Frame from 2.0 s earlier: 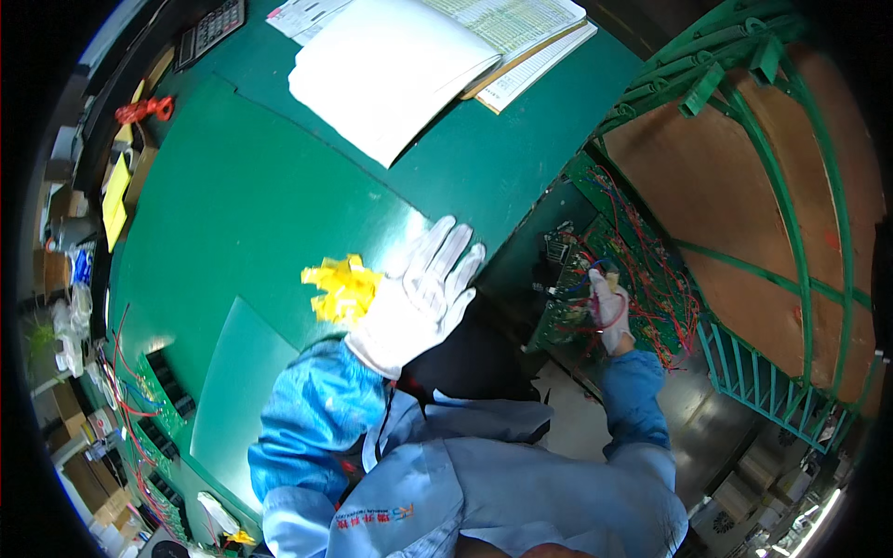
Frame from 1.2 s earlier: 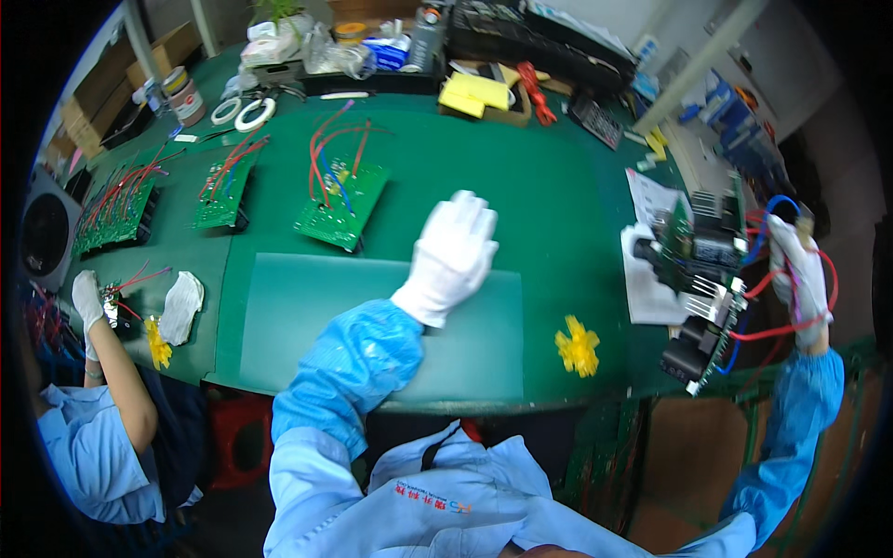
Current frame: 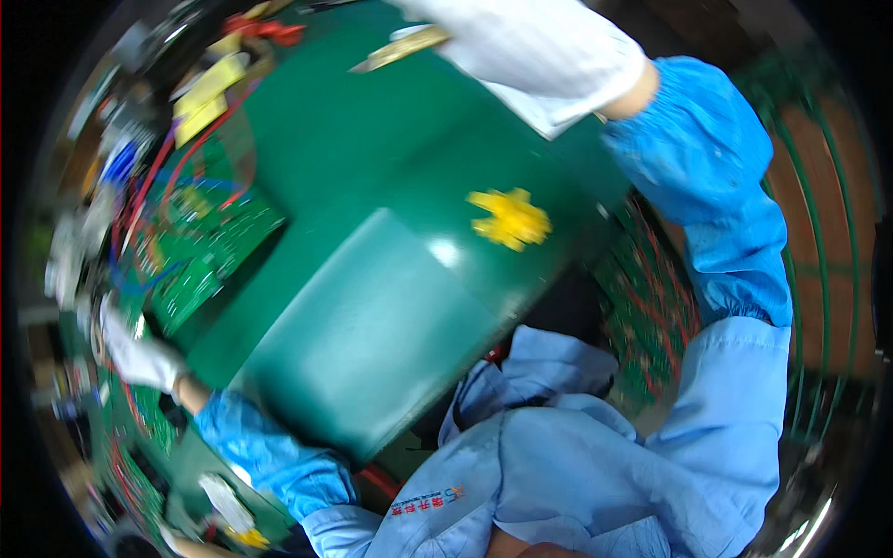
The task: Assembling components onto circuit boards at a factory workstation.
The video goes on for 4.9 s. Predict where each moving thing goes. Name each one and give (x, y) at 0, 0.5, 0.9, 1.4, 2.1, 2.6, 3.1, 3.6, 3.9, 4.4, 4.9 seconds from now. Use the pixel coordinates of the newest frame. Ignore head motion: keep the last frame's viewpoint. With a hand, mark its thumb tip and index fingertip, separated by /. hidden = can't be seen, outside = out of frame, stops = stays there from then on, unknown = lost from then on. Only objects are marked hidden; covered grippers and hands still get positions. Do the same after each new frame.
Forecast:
green circuit board with four black capacitors: hidden (582, 311) (565, 318) (584, 315) (585, 317) (615, 313) (703, 300) (418, 68) (360, 94) (368, 97) (426, 113)
bunch of green circuit boards with wires: (202, 248) (202, 248) (202, 248) (202, 248) (202, 248) (202, 248) (202, 248) (202, 248) (196, 235) (201, 226) (202, 229)
bunch of green circuit boards with wires: hidden (632, 288) (632, 288) (620, 282) (615, 283) (638, 273) (730, 197) (333, 24) (277, 85) (268, 86) (308, 85)
green circuit board with red and blue wires: (154, 412) hidden hidden hidden hidden (149, 361) stops
small knife with tape-wrapped handle: (402, 49) hidden hidden hidden hidden (640, 297) (761, 204) outside (283, 66) (323, 24) (421, 55)
left hand: (112, 321)/(107, 299) (502, 259)/(520, 216) (542, 279)/(560, 239) (532, 282)/(552, 245) (557, 275)/(569, 243) (572, 263)/(588, 227) (541, 230)/(538, 200) (304, 202)/(285, 179) (293, 198)/(266, 175) (323, 194)/(307, 176) (320, 224)/(313, 209)
right hand: (514, 40)/(524, 78) (600, 320)/(603, 316) (557, 335)/(580, 317) (618, 308)/(643, 280) (621, 302)/(624, 303) (655, 297)/(655, 297) (781, 183)/(784, 181) outside (275, 51)/(273, 44) (327, 23)/(307, 9) (401, 62)/(413, 87)

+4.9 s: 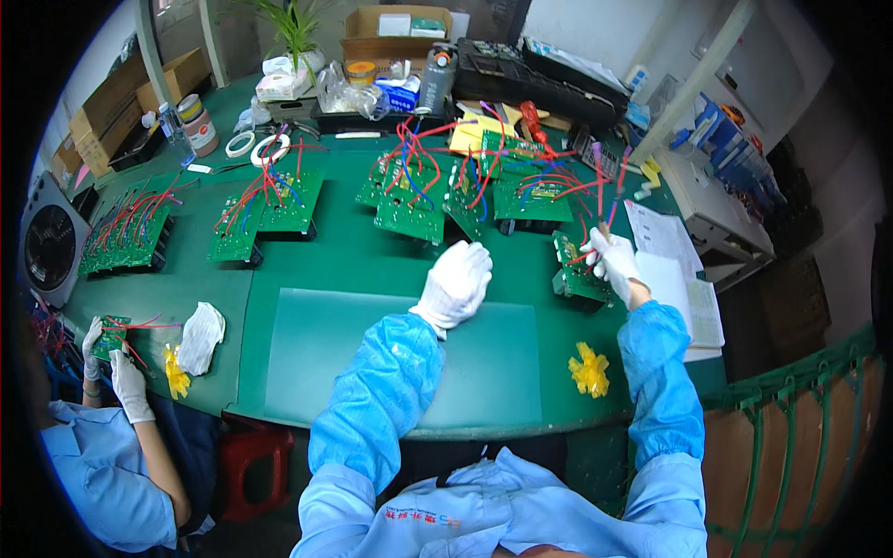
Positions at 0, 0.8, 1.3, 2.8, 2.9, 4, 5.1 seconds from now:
green circuit board with four black capacitors: (580, 269) (483, 376) (461, 382) (463, 401) (464, 402) (466, 395) (508, 393)
small knife with tape-wrapped handle: (603, 234) (562, 344) (579, 409) (514, 405) (515, 405) (594, 386) (580, 410)
strip of yellow masking tape: hidden hidden (479, 363) (484, 391) (485, 391) (587, 373) hidden
left hand: (483, 275)/(491, 263) (509, 392)/(480, 326) (513, 401)/(525, 370) (501, 442)/(516, 428) (501, 442)/(516, 428) (504, 437)/(518, 423) (524, 357)/(517, 331)
right hand: (592, 230)/(584, 249) (549, 334)/(538, 316) (566, 412)/(549, 409) (525, 409)/(503, 386) (525, 409)/(503, 386) (602, 398)/(599, 373) (574, 415)/(576, 395)

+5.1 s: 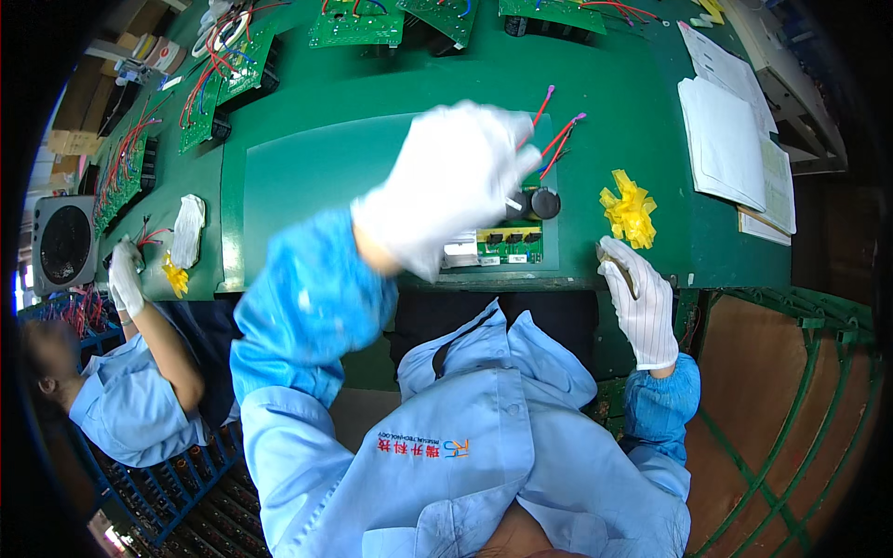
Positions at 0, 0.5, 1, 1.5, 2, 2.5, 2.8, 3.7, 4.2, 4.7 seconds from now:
green circuit board with four black capacitors: (502, 230) (471, 220) (467, 203) (467, 206) stops
small knife with tape-wrapped handle: (614, 265) (577, 249) (550, 253) (540, 251) (546, 244) (641, 245) (633, 251) (488, 237) (484, 234) (616, 235)
strip of yellow masking tape: (508, 233) (508, 233) (508, 233) (491, 222) (488, 218) (628, 220) hidden hidden hidden hidden
left hand: (528, 178)/(518, 142) (515, 282)/(532, 233) (491, 256)/(509, 231) (491, 263)/(510, 243) (497, 263)/(512, 251) (511, 285)/(513, 272) (371, 171)/(365, 147) (401, 162)/(438, 159) stops
right hand: (606, 272)/(610, 243) (571, 257)/(578, 226) (548, 262)/(547, 228) (551, 266)/(529, 233) (552, 259)/(516, 226) (652, 252)/(652, 219) (624, 256)/(634, 234) (518, 255)/(511, 229) (518, 253)/(510, 231) (629, 258)/(629, 240)

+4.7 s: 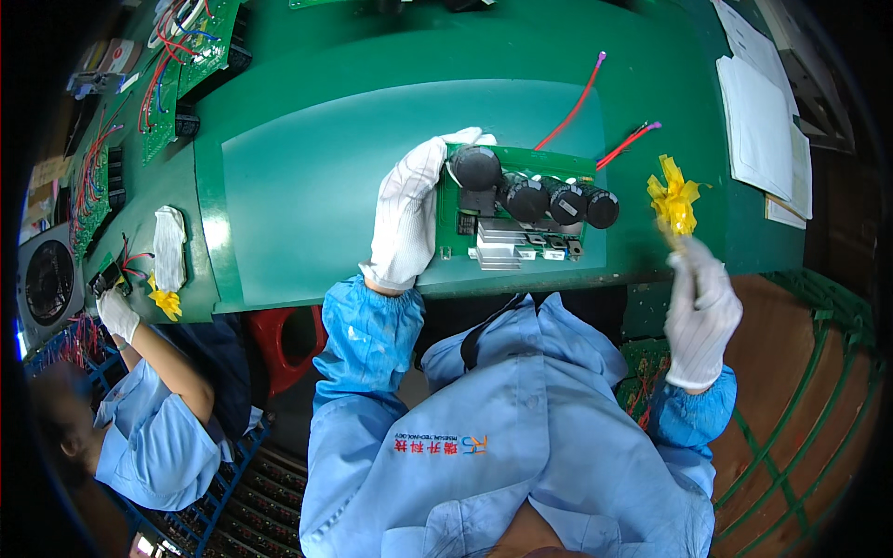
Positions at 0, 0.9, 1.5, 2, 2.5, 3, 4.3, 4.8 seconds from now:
green circuit board with four black capacitors: (519, 204) (514, 189) (513, 190) (512, 193) (512, 192) (510, 189) (553, 205) (547, 198)
small knife with tape-wrapped handle: (671, 237) (532, 262) (520, 260) (540, 278) (610, 218) (585, 211) (589, 247) (583, 238)
left hand: (434, 144)/(473, 136) (427, 154)/(438, 129) (433, 161)/(441, 131) (430, 158)/(440, 130) (426, 156)/(437, 130) (424, 144)/(438, 131) (534, 189)/(532, 128) (534, 188)/(521, 150)
right hand: (682, 262)/(685, 245) (543, 286)/(551, 262) (531, 288)/(534, 263) (553, 294)/(551, 265) (558, 243)/(601, 189) (564, 221)/(585, 187) (602, 259)/(601, 226) (593, 250)/(596, 218)

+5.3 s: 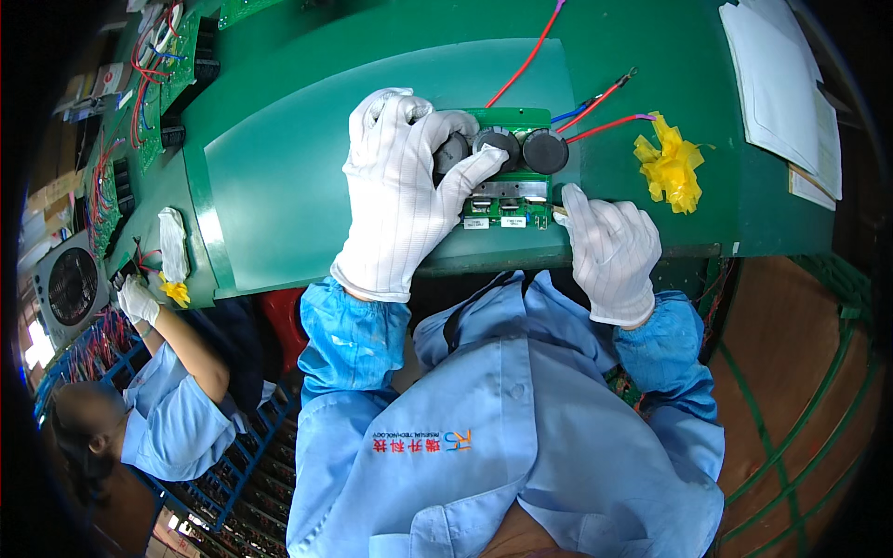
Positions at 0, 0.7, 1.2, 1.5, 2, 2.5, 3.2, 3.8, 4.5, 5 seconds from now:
green circuit board with four black capacitors: (502, 167) (499, 166) (496, 167) (499, 168) (503, 171) (501, 171) (515, 175) (513, 176) (528, 174) (523, 177)
small knife with tape-wrapped handle: (557, 211) (554, 224) (553, 223) (555, 224) (549, 232) (554, 234) (580, 236) (578, 237) (577, 219) (563, 225)
left hand: (488, 157)/(465, 125) (489, 161)/(466, 129) (494, 166)/(463, 132) (494, 173)/(464, 135) (502, 180)/(468, 140) (504, 186)/(467, 140) (518, 188)/(481, 147) (523, 185)/(486, 148) (517, 184)/(485, 147) (516, 187)/(479, 150)
right hand: (572, 224)/(569, 187) (577, 230)/(560, 198) (574, 226)/(559, 194) (575, 227)/(562, 195) (569, 237)/(555, 202) (572, 238)/(561, 205) (601, 244)/(589, 212) (596, 254)/(588, 211) (557, 224)/(584, 191) (560, 229)/(576, 199)

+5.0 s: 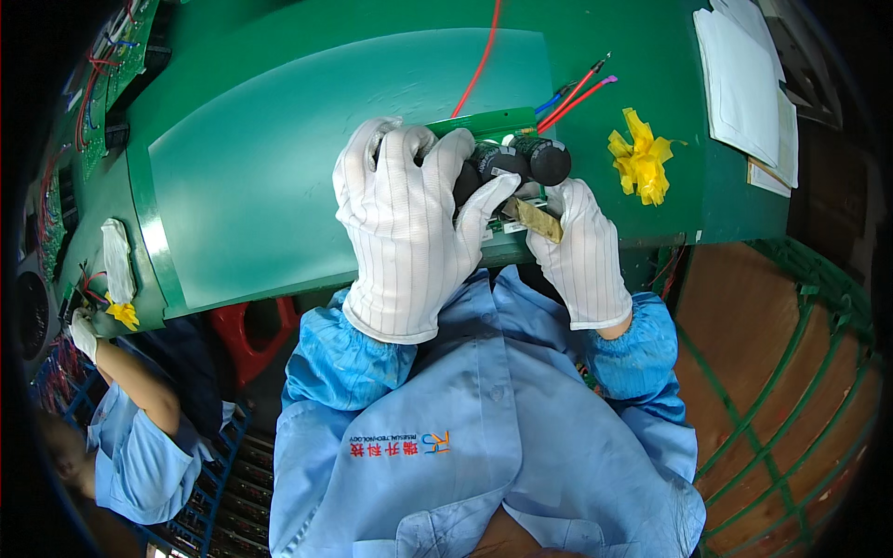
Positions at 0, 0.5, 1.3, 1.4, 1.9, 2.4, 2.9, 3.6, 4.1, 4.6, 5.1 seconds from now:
small knife with tape-wrapped handle: (536, 219) (594, 213) (549, 230) (547, 227) (552, 225) (548, 228) (549, 221) (547, 227) (552, 220) (546, 222) (536, 233)
left hand: (499, 182)/(460, 142) (489, 178)/(455, 142) (492, 178)/(458, 142) (494, 179)/(460, 142) (499, 180)/(464, 143) (496, 182)/(462, 142) (499, 182)/(465, 143) (495, 192)/(463, 147) (494, 183)/(459, 144) (490, 180)/(461, 140) (459, 163)/(461, 129)
right hand: (532, 222)/(550, 192) (582, 242)/(596, 205) (598, 272)/(583, 221) (603, 270)/(578, 214) (610, 256)/(576, 208) (605, 260)/(586, 215) (614, 242)/(575, 201) (608, 235)/(566, 206) (613, 229)/(577, 200) (607, 230)/(569, 203) (596, 240)/(562, 214)

